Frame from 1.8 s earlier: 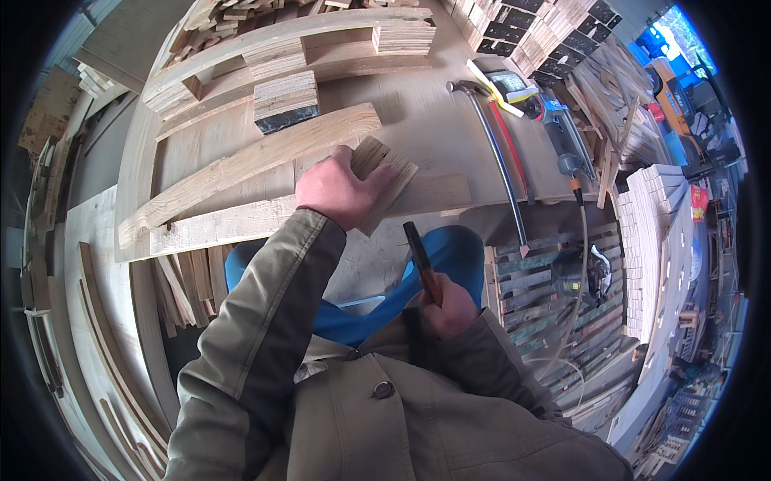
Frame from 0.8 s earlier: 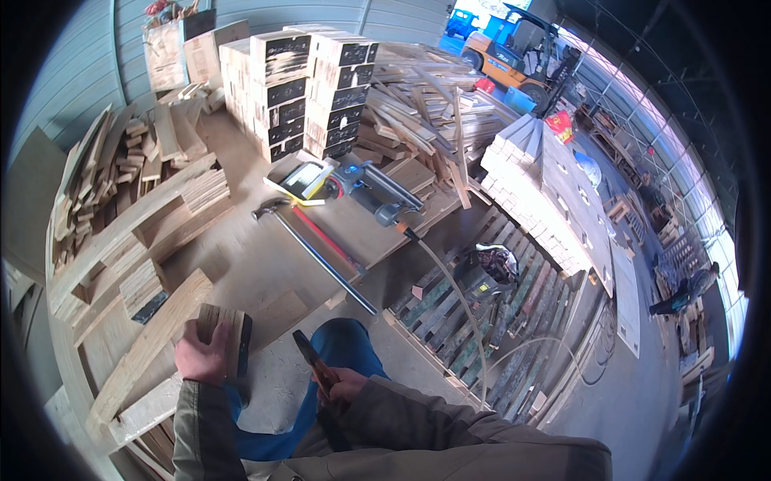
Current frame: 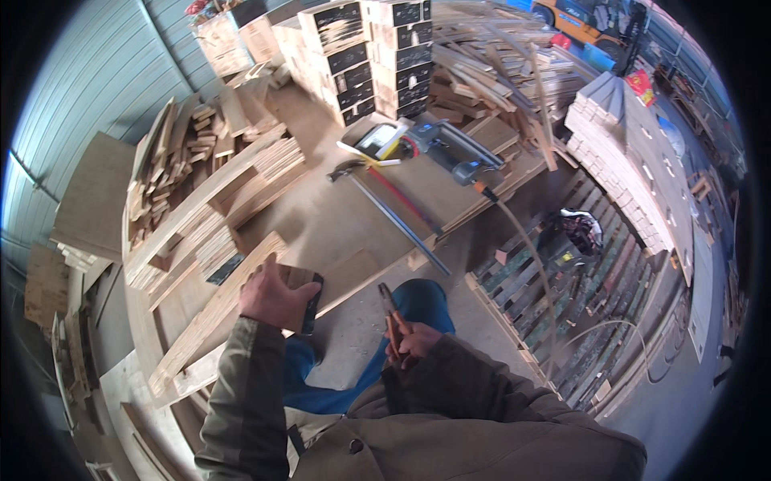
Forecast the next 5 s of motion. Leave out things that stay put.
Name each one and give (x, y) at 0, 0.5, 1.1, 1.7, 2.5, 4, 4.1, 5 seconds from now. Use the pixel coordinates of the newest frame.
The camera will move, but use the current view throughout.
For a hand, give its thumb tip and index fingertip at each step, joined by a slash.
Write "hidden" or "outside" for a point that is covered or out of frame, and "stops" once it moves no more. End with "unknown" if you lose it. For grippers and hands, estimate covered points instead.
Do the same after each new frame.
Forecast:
layered wooden block with black face: (295, 298) (300, 276) (301, 289) (300, 287) (309, 279) stops
orange-handled pliers: (394, 322) (396, 319) (397, 319) (399, 318) (370, 338) (372, 327) (372, 327) (367, 340)
left hand: (313, 288)/(270, 255) (301, 298)/(290, 245) (312, 348)/(319, 316) (317, 314)/(283, 267) (314, 282)/(281, 259) (315, 281)/(285, 257) (316, 282)/(284, 257) (305, 293)/(284, 259)
right hand: (402, 349)/(388, 337) (404, 347)/(389, 336) (405, 347)/(390, 335) (407, 348)/(393, 335) (388, 365)/(381, 356) (382, 357)/(387, 346) (381, 357)/(387, 346) (367, 376)/(369, 365)

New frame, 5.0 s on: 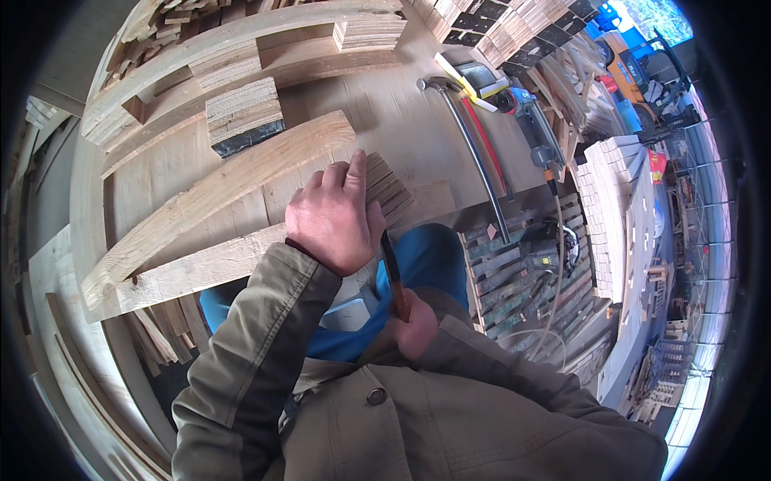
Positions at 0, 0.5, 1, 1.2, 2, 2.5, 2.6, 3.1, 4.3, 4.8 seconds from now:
layered wooden block with black face: (382, 190) (378, 186) (372, 184) (373, 185) (373, 187) (373, 180) (373, 179) (375, 178) (348, 183) (353, 182)
orange-handled pliers: (395, 280) (375, 274) (377, 269) (384, 268) (404, 268) (375, 257) (371, 257) (368, 250) (360, 239) (400, 261)
left hand: (369, 208)/(357, 153) (366, 204)/(351, 149) (368, 202)/(344, 149) (368, 202)/(344, 149) (373, 202)/(343, 148) (376, 195)/(340, 146) (376, 194)/(338, 146) (377, 194)/(336, 146) (360, 212)/(309, 150) (357, 210)/(320, 147)
right hand: (387, 322)/(389, 309) (356, 318)/(360, 305) (371, 313)/(372, 299) (383, 310)/(383, 295) (400, 310)/(389, 287) (351, 294)/(352, 275) (344, 290)/(346, 272) (333, 274)/(333, 271) (337, 289)/(342, 264) (379, 307)/(379, 285)

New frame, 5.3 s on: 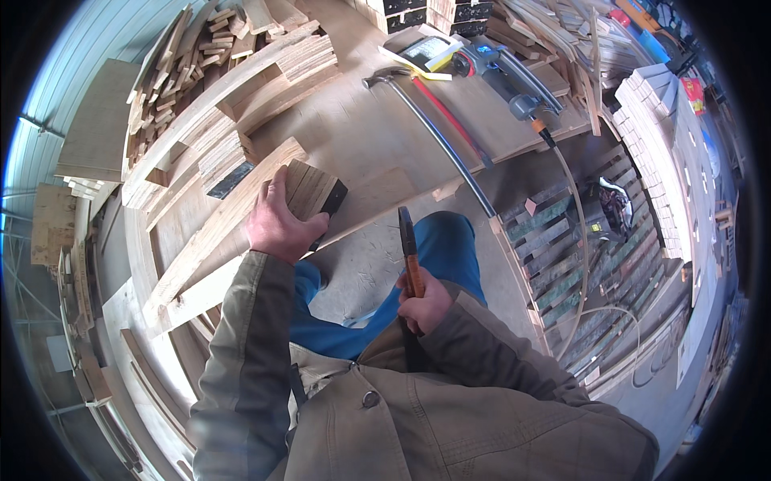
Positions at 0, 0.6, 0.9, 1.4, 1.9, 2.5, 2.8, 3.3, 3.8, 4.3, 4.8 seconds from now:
layered wooden block with black face: (312, 194) (319, 186) (321, 184) (322, 187) (316, 196) (308, 195) (301, 184) outside outside outside outside
orange-handled pliers: (411, 255) (401, 268) (400, 269) (402, 268) (409, 261) (416, 256) (431, 257) (427, 275) (424, 260) hidden hidden
left hand: (320, 218)/(281, 170) (327, 216)/(286, 168) (329, 216)/(289, 167) (329, 216)/(288, 167) (324, 219)/(286, 169) (315, 228)/(274, 177) (305, 216)/(266, 162) outside outside outside outside
right hand: (399, 309)/(398, 286) (417, 296)/(411, 273) (416, 295)/(409, 269) (421, 296)/(413, 270) (418, 302)/(400, 278) (422, 293)/(408, 277) (436, 296)/(416, 275) (437, 309)/(418, 292) (441, 294)/(425, 285) (437, 301)/(431, 300) (431, 309)/(435, 312)

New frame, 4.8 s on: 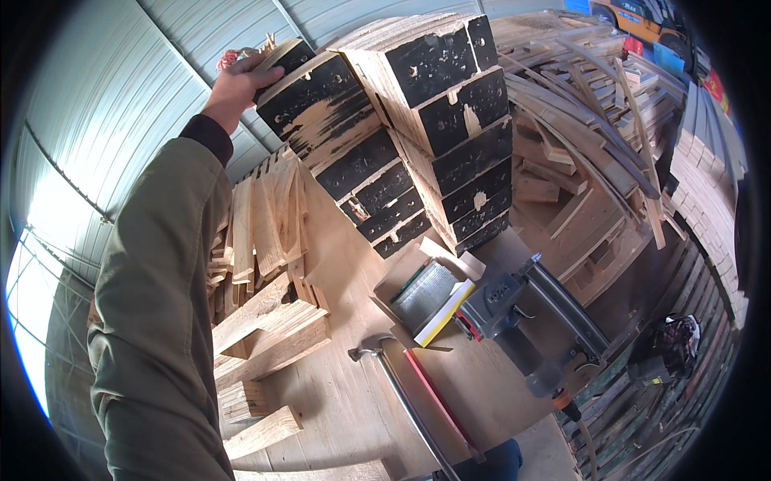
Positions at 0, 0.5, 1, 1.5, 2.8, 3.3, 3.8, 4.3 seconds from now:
long wooden plank: (236, 446) (236, 446) (236, 446) (236, 446) (246, 436) (252, 432) (251, 432) (252, 439)
left hand: (275, 67)/(270, 62) (265, 70)/(279, 72) (187, 146)/(201, 147) (184, 411)/(180, 385) (252, 450)/(236, 428) (254, 446)/(237, 420) (258, 446)/(241, 427) (252, 449)/(241, 440)

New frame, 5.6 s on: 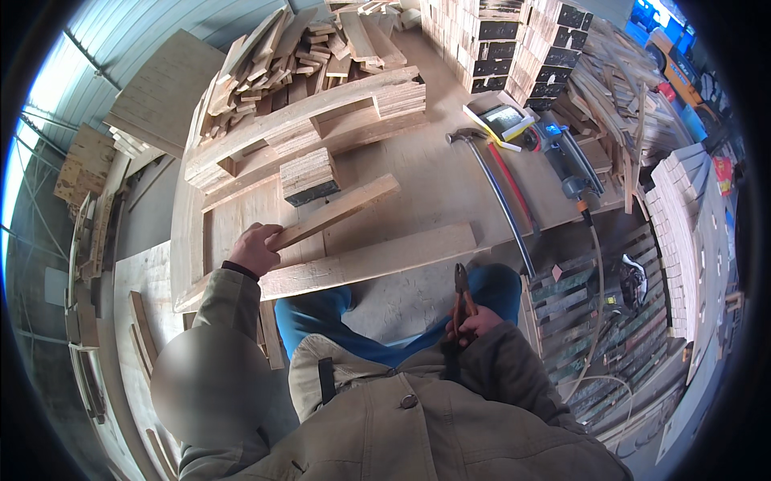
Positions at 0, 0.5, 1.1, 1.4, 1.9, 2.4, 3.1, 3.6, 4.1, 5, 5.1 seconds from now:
orange-handled pliers: (464, 298) (463, 298) (466, 298) (465, 298) (464, 299) (460, 298) (462, 299) (464, 299) (465, 299) (441, 294) (441, 293)
long wooden plank: (286, 238) (298, 226) stops
layered wooden block with black face: (310, 177) (310, 177) (312, 177) (314, 180) (369, 234) (382, 236) (384, 236) (394, 231) (407, 236) (421, 225) (421, 225)
left hand: (275, 255)/(281, 231) (295, 232)/(283, 203) (300, 203)/(299, 153) (304, 206)/(301, 159) (359, 261)/(353, 205) (374, 269)/(361, 214) (381, 268)/(370, 203) (395, 257)/(379, 200) (406, 218)/(380, 190) (421, 221)/(396, 211) (422, 221)/(396, 211)

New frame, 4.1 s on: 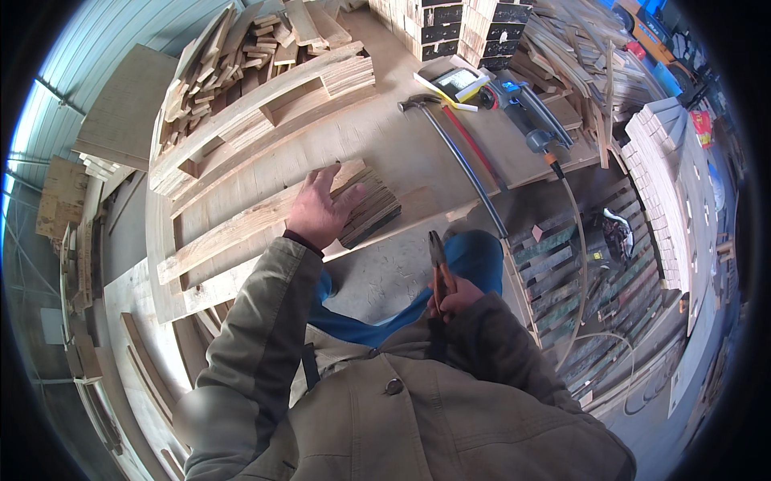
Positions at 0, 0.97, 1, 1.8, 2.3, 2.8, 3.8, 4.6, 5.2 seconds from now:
orange-handled pliers: (440, 268) (412, 265) (412, 264) (418, 263) (420, 262) (419, 262) (423, 267) (402, 271) (409, 269)
layered wooden block with black face: (366, 209) (381, 196) stops
left hand: (362, 190)/(335, 168) (379, 192)/(354, 186) (379, 192)/(354, 186) (381, 191)/(356, 187) (381, 192)/(355, 186) (381, 193)/(356, 184) (379, 194)/(356, 194) (378, 192)/(355, 188) (376, 190)/(354, 187)
right hand: (442, 308)/(430, 287) (426, 304)/(422, 290) (427, 304)/(423, 289) (428, 304)/(427, 287) (430, 300)/(430, 280) (428, 300)/(431, 286) (424, 307)/(428, 299) (389, 313)/(393, 303) (393, 308)/(396, 290)

